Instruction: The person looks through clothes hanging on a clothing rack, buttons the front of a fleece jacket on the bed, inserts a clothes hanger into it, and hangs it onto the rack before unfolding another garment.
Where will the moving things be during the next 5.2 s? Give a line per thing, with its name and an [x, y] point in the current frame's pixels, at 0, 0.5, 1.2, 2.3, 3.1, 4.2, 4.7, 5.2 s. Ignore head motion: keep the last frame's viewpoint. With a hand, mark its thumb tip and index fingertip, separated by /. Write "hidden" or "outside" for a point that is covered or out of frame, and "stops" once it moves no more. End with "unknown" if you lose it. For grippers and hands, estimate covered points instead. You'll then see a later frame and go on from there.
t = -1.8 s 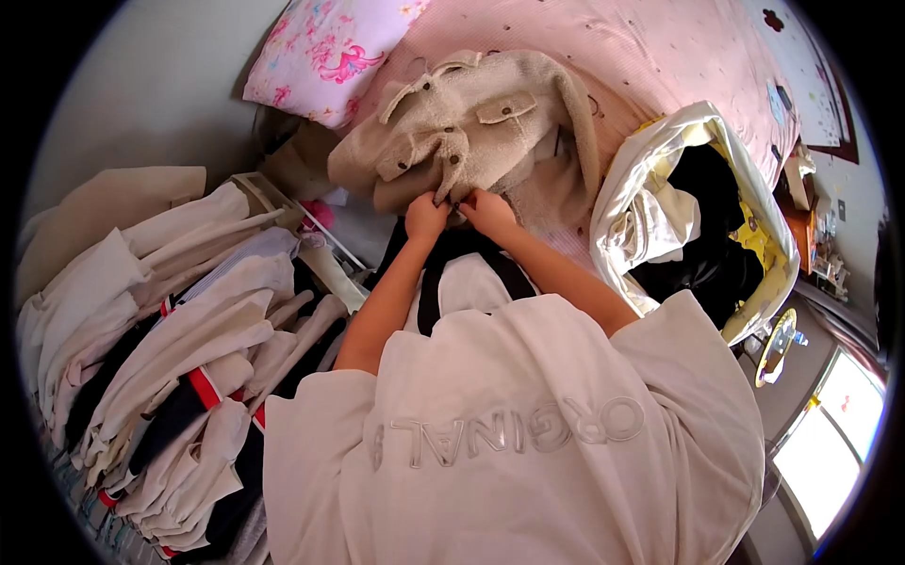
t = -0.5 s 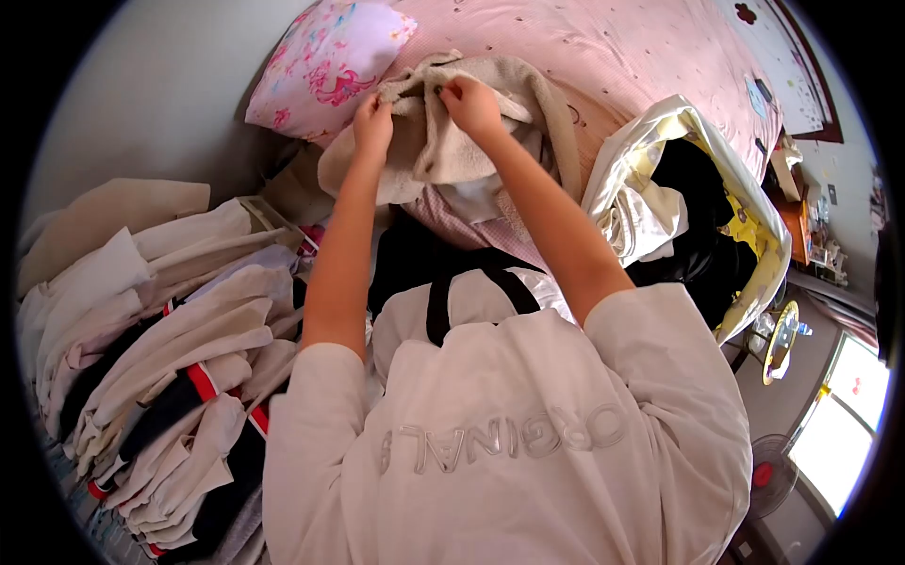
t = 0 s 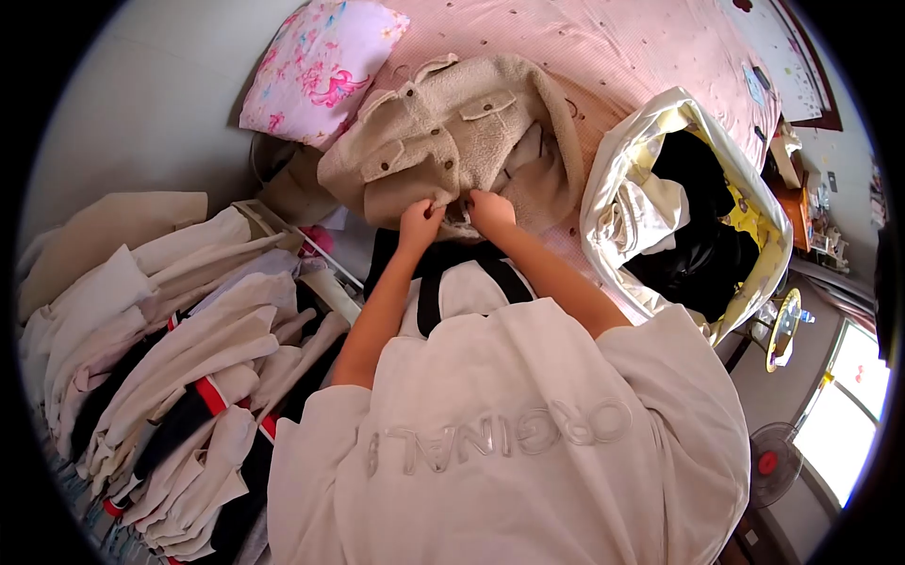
left hand: [439, 208]/[434, 206] [432, 203]/[437, 192] [436, 202]/[431, 191] [438, 192]/[442, 192] [445, 192]/[442, 184] [435, 175]/[429, 178] [431, 171]/[425, 172] [438, 181]/[428, 184]
right hand: [472, 203]/[474, 203] [453, 193]/[457, 190] [451, 198]/[453, 195] [455, 189]/[454, 190] [448, 178]/[450, 184] [444, 182]/[448, 183] [443, 178]/[448, 178] [449, 187]/[448, 189]

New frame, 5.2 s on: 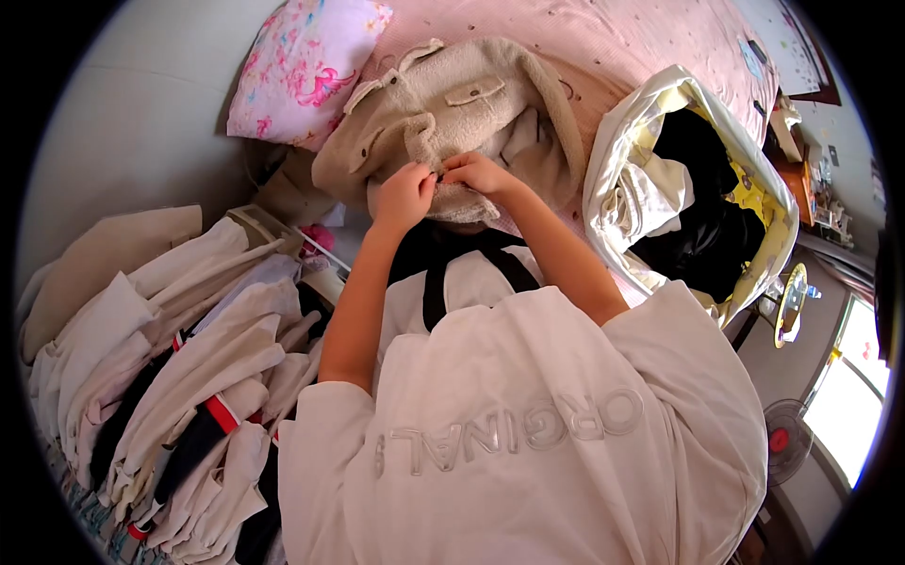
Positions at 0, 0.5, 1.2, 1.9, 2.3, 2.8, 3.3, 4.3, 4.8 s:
beige fleece jacket: [444, 121] [444, 118] [437, 120] [439, 117] [441, 119] [443, 124] [431, 121] [430, 133] [442, 135]
left hand: [433, 176]/[423, 181] [437, 168]/[429, 171] [421, 165]/[413, 173] [415, 159]/[415, 171] [424, 162]/[408, 175] [425, 162]/[415, 170] [338, 131]/[331, 124] [385, 97]/[380, 87] [388, 99]/[380, 97]
right hand: [445, 182]/[444, 184] [446, 175]/[457, 172] [437, 173]/[434, 173] [436, 166]/[441, 159] [435, 192]/[425, 164] [469, 217]/[465, 201] [465, 121]/[471, 105] [447, 102]/[460, 60] [457, 83]/[467, 57]

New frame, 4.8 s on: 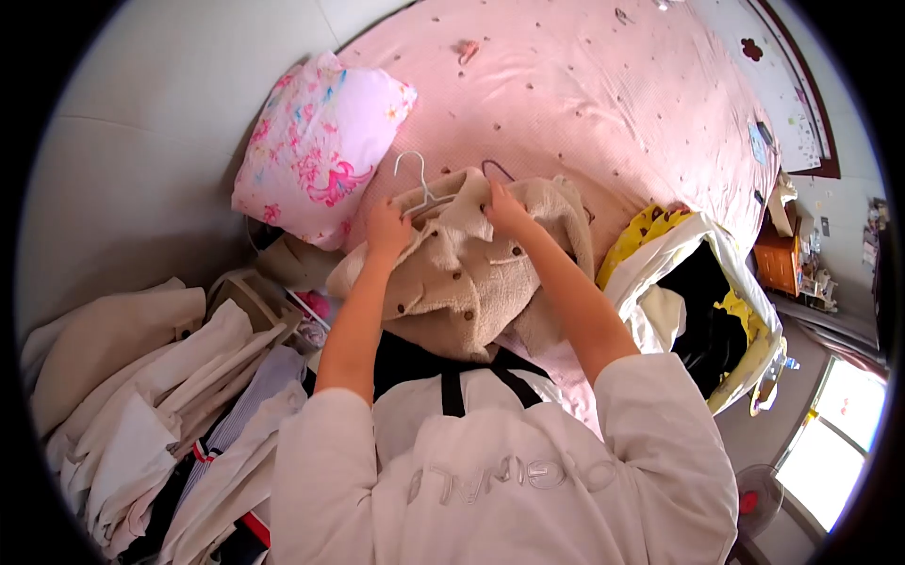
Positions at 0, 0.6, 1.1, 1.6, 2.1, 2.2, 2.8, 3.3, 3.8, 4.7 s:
beige fleece jacket: [460, 266] [463, 340] [409, 456] [388, 445] [371, 426] [355, 424] [408, 453] [461, 532] [476, 554] outside
pale blue hanger: [427, 199] [401, 242] [307, 420] [317, 365] [272, 356] [245, 369] [320, 431] [407, 535] [441, 555] outside
left hand: [407, 217]/[399, 211] [349, 287]/[337, 288] [232, 455]/[213, 466] [219, 433]/[167, 371] [250, 438]/[201, 435] [235, 446]/[191, 442] [343, 463]/[280, 447] [396, 525]/[358, 528] [425, 544]/[398, 547] outside
right hand: [480, 210]/[493, 177] [527, 274]/[518, 186] [495, 387]/[501, 273] [511, 342]/[525, 322] [517, 337]/[560, 249] [537, 315]/[599, 204] [509, 390]/[538, 359] [544, 526]/[556, 519] [560, 554]/[551, 548] outside

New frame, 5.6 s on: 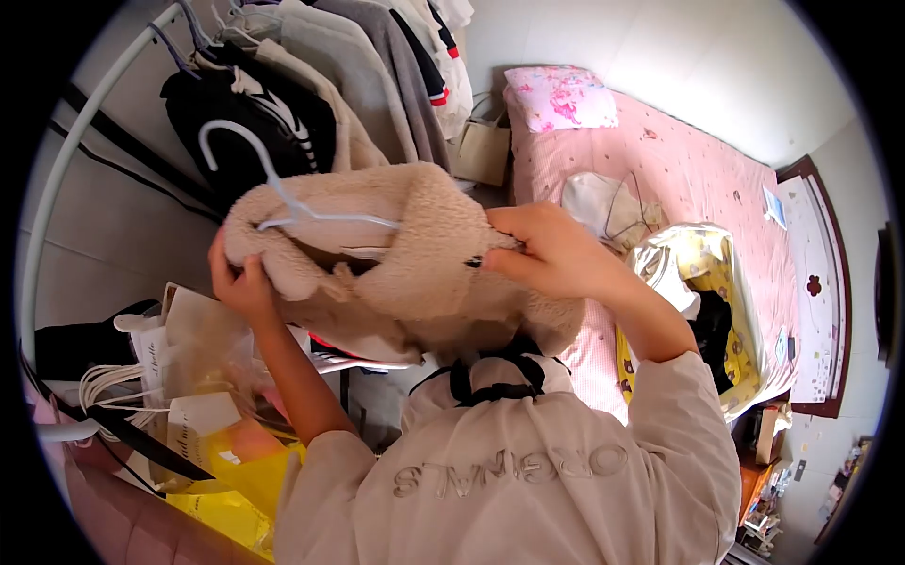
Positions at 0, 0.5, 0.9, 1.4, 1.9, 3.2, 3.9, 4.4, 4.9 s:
beige fleece jacket: [396, 275] [304, 192] [287, 178] [304, 196] [314, 149] [381, 157] [403, 181] [403, 181] hidden
pale blue hanger: [294, 208] [161, 91] [157, 104] [149, 113] [201, 51] hidden hidden hidden hidden
purple wire hanger: [629, 209] [629, 209] [629, 209] [629, 209] [629, 209] [629, 209] [629, 209] [627, 212] [612, 168]
left hand: [250, 252]/[227, 225] [167, 193]/[146, 188] [180, 168]/[171, 162] [180, 163]/[183, 161] [214, 108]/[202, 108] [534, 298]/[531, 277] [579, 254]/[575, 244] [570, 202]/[569, 202] [610, 173]/[606, 163]
right hand: [486, 263]/[505, 245] [296, 117]/[328, 111] [242, 109]/[269, 91] [254, 109]/[267, 89] [310, 46]/[322, 26] [528, 202]/[529, 191] [599, 245]/[604, 250] [615, 229]/[612, 230] [609, 195]/[606, 196]

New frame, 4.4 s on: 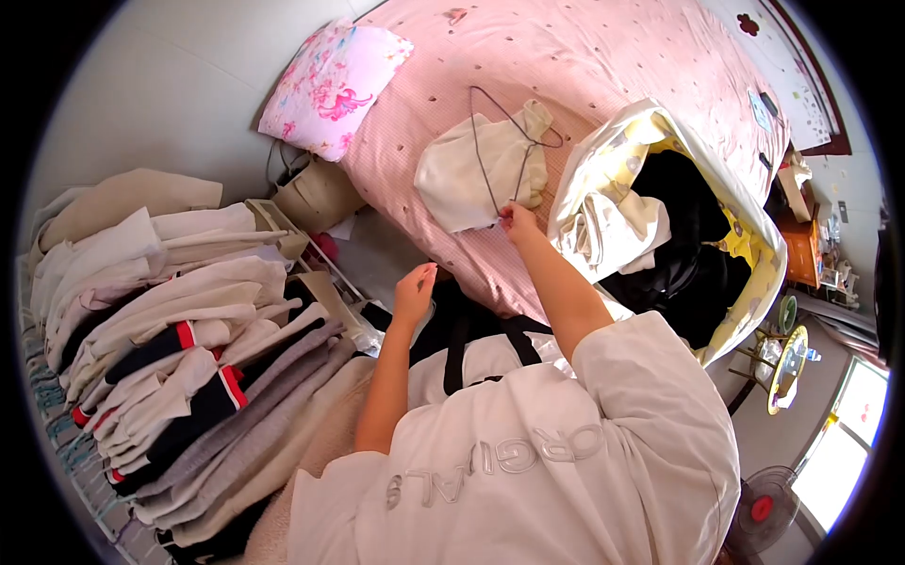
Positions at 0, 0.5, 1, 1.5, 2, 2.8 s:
purple wire hanger: [506, 145] [438, 139] [390, 138] [413, 104] [411, 128] [409, 127]
left hand: [432, 273]/[431, 264] [441, 203]/[427, 182] [415, 157]/[420, 152] [395, 164]/[399, 158] [409, 176]/[404, 161] [455, 190]/[456, 185]
right hand: [508, 200]/[505, 201] [466, 216]/[464, 215] [439, 217]/[443, 200] [499, 196]/[510, 204] [496, 190]/[504, 185] [474, 211]/[495, 192]

